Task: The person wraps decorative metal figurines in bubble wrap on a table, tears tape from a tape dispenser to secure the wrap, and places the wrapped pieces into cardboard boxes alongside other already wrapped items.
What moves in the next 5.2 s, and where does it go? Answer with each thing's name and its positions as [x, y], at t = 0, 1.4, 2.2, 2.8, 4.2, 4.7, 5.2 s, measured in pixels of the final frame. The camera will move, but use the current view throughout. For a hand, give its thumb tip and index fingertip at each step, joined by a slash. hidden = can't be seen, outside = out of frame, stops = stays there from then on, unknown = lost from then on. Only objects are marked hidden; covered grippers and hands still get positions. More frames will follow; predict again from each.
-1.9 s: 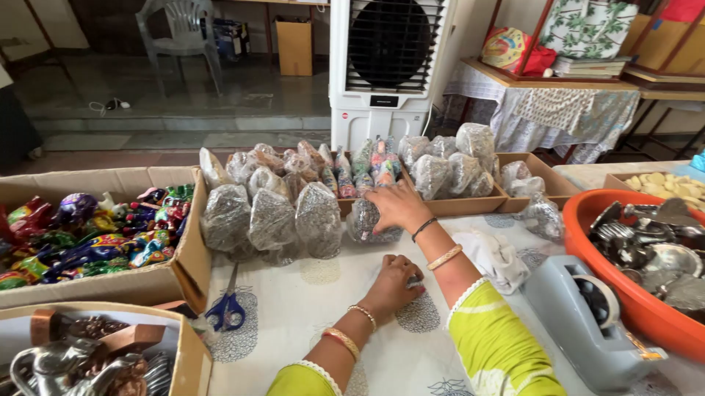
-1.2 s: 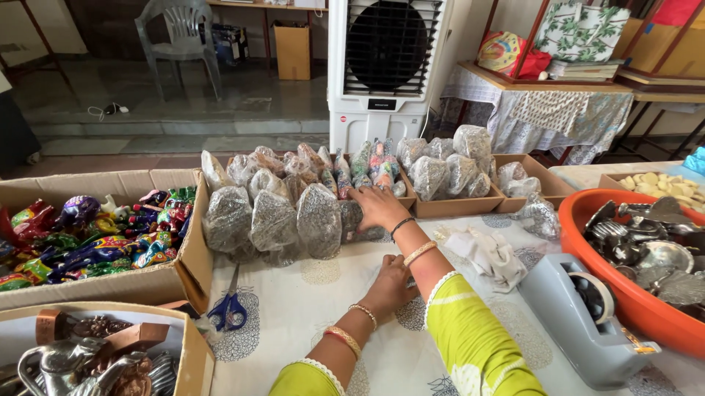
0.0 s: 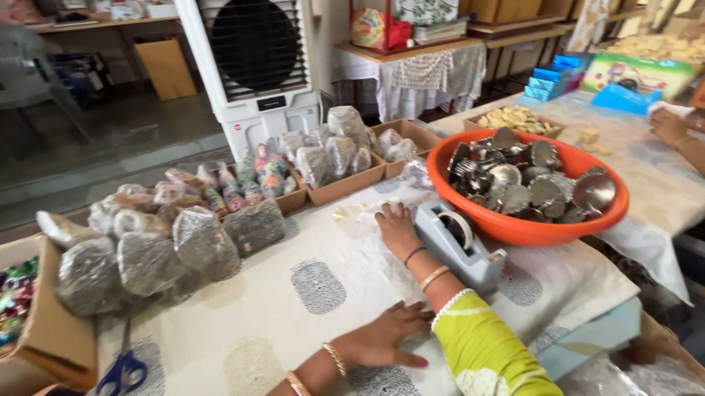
white cloth rag: [394, 225] [411, 232] [411, 232] [411, 232] [414, 237] [467, 236] [467, 236]
small bunch of yellowish tape scraps: [350, 213] [348, 211] [354, 206] [212, 254] [235, 286] stops
left hand: [424, 371]/[434, 323] [395, 309]/[399, 283] [391, 306]/[395, 282] [392, 295]/[392, 277] [389, 282]/[381, 261] [397, 287]/[386, 265] [381, 278]/[375, 268]
right hand: [384, 223]/[381, 218] [352, 203]/[347, 200] [353, 210]/[351, 206] [212, 261]/[206, 258] [433, 239]/[416, 229] [606, 293]/[600, 288] [642, 375]/[644, 355]

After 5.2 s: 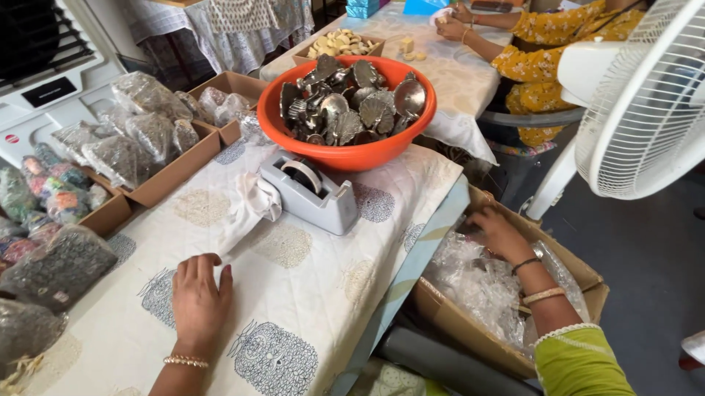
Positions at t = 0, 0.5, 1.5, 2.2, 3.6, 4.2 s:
clear bubble wrap sheet: hidden hidden hidden [462, 264] [462, 264] [444, 250]
left hand: [226, 267]/[215, 261] [250, 280]/[249, 274] [239, 290]/[235, 286] [242, 290]/[238, 285] [442, 287]/[437, 266] [405, 261]/[407, 238]
right hand: [470, 239]/[469, 223] [497, 228]/[498, 229] [440, 231]/[439, 217] [466, 183]/[452, 203] [454, 222]/[450, 209] [446, 231]/[450, 212]

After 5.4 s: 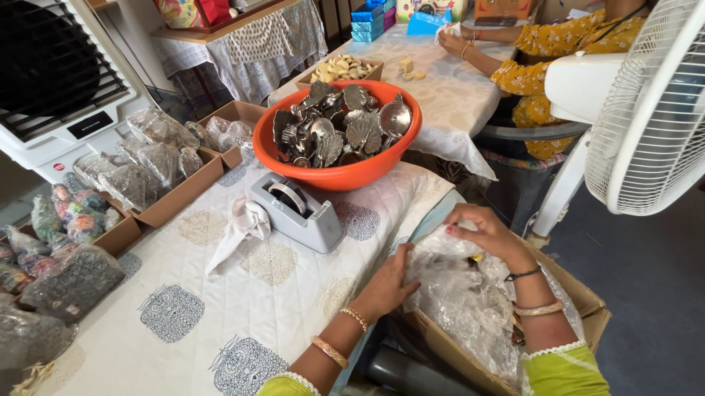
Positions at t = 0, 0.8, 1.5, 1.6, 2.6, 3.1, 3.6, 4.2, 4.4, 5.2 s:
clear bubble wrap sheet: [446, 262] [396, 221] [265, 298] [255, 313] [189, 314] [197, 298] [184, 314] [180, 317] stops
left hand: [420, 284]/[414, 251] [373, 220]/[378, 204] [209, 273]/[198, 260] [183, 294]/[171, 278] [128, 299]/[98, 299] [132, 297]/[116, 288] [128, 293]/[115, 287] [110, 296]/[109, 286] [100, 299]/[97, 290] [66, 311]/[72, 303]
right hand: [444, 237]/[449, 234] [438, 286]/[427, 232] [402, 210]/[387, 200] [344, 222]/[328, 201] [188, 256]/[184, 234] [204, 214]/[202, 221] [159, 274]/[155, 266] [149, 266]/[161, 261] [162, 249]/[173, 250] [173, 253]/[170, 246]

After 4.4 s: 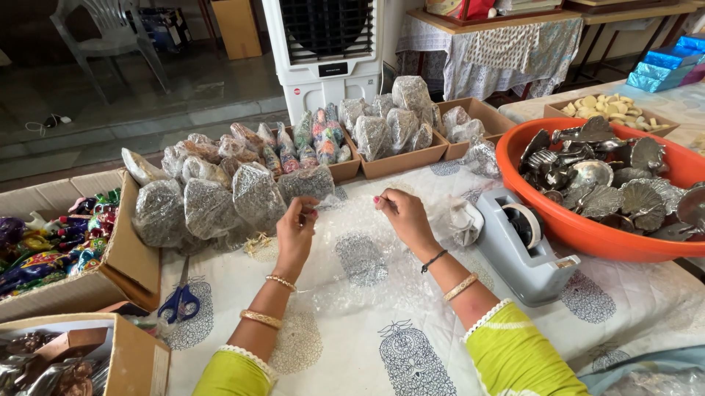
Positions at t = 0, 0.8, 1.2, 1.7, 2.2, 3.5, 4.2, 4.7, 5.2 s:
clear bubble wrap sheet: [352, 262] [351, 260] [352, 274] [353, 286] [355, 291] [357, 296] stops
left hand: [315, 212]/[317, 204] [294, 208]/[300, 204] [312, 209]/[308, 197] [333, 236]/[329, 227] [347, 228]/[341, 222] [358, 235]/[358, 225] [351, 231]/[350, 227] [357, 238]/[353, 227] [350, 236]/[345, 236]
right hand: [375, 200]/[380, 205] [378, 207]/[378, 200] [365, 220]/[361, 207] [365, 219]/[359, 210] [365, 226]/[356, 206] [359, 230]/[356, 208] [360, 231]/[354, 209] [365, 224]/[361, 208] [360, 239]/[357, 213]

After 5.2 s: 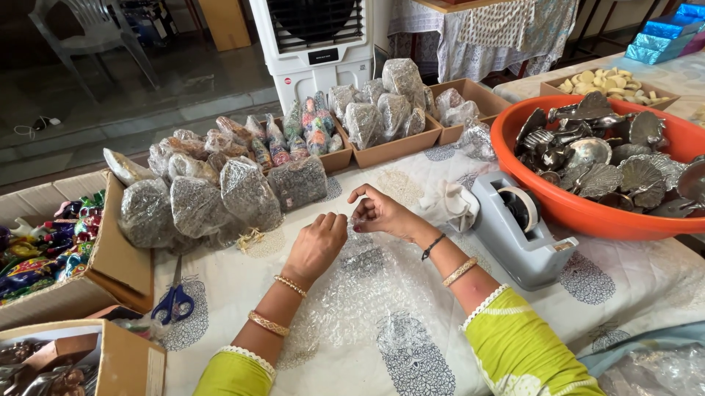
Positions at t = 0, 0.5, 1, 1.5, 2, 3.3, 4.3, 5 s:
left hand: [344, 229]/[338, 229] [330, 215]/[325, 217] [318, 215]/[321, 220] [302, 220]/[307, 227] [378, 260]/[370, 235] [392, 269]/[387, 236] stops
right hand: [354, 231]/[350, 205] [351, 234]/[347, 210] [353, 226]/[351, 213] [368, 221]/[363, 216] [369, 212]/[367, 206] [404, 186]/[403, 183] [400, 190]/[400, 185] [374, 221]/[376, 216]

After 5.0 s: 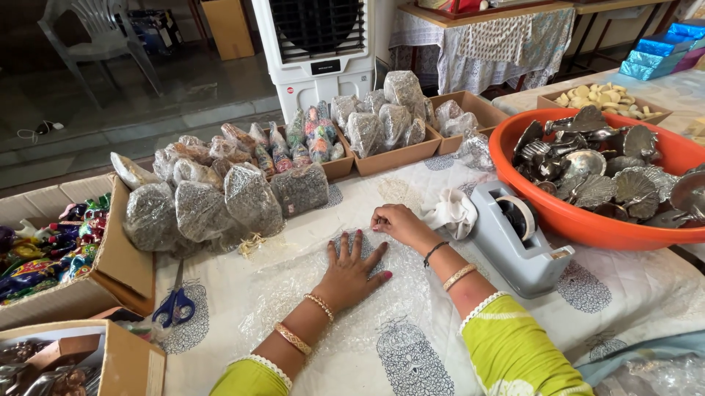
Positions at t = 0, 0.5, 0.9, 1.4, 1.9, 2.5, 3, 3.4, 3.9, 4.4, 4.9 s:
left hand: [390, 275]/[384, 243] [390, 274]/[384, 241] [386, 270]/[381, 240] [394, 273]/[388, 251] [358, 244]/[358, 245] [360, 265]/[346, 241] [350, 274]/[352, 259] [347, 281]/[366, 259] [347, 284]/[369, 257] [347, 283]/[369, 259] [313, 228]/[317, 218]
right hand: [374, 228]/[376, 224] [386, 215]/[383, 214] [414, 179]/[414, 178] [362, 216]/[355, 214] [356, 229]/[355, 232] [370, 204]/[362, 207] [356, 225]/[359, 223] [370, 223]/[370, 222] [370, 235]/[368, 233] [395, 196]/[397, 195] [360, 213]/[356, 215]

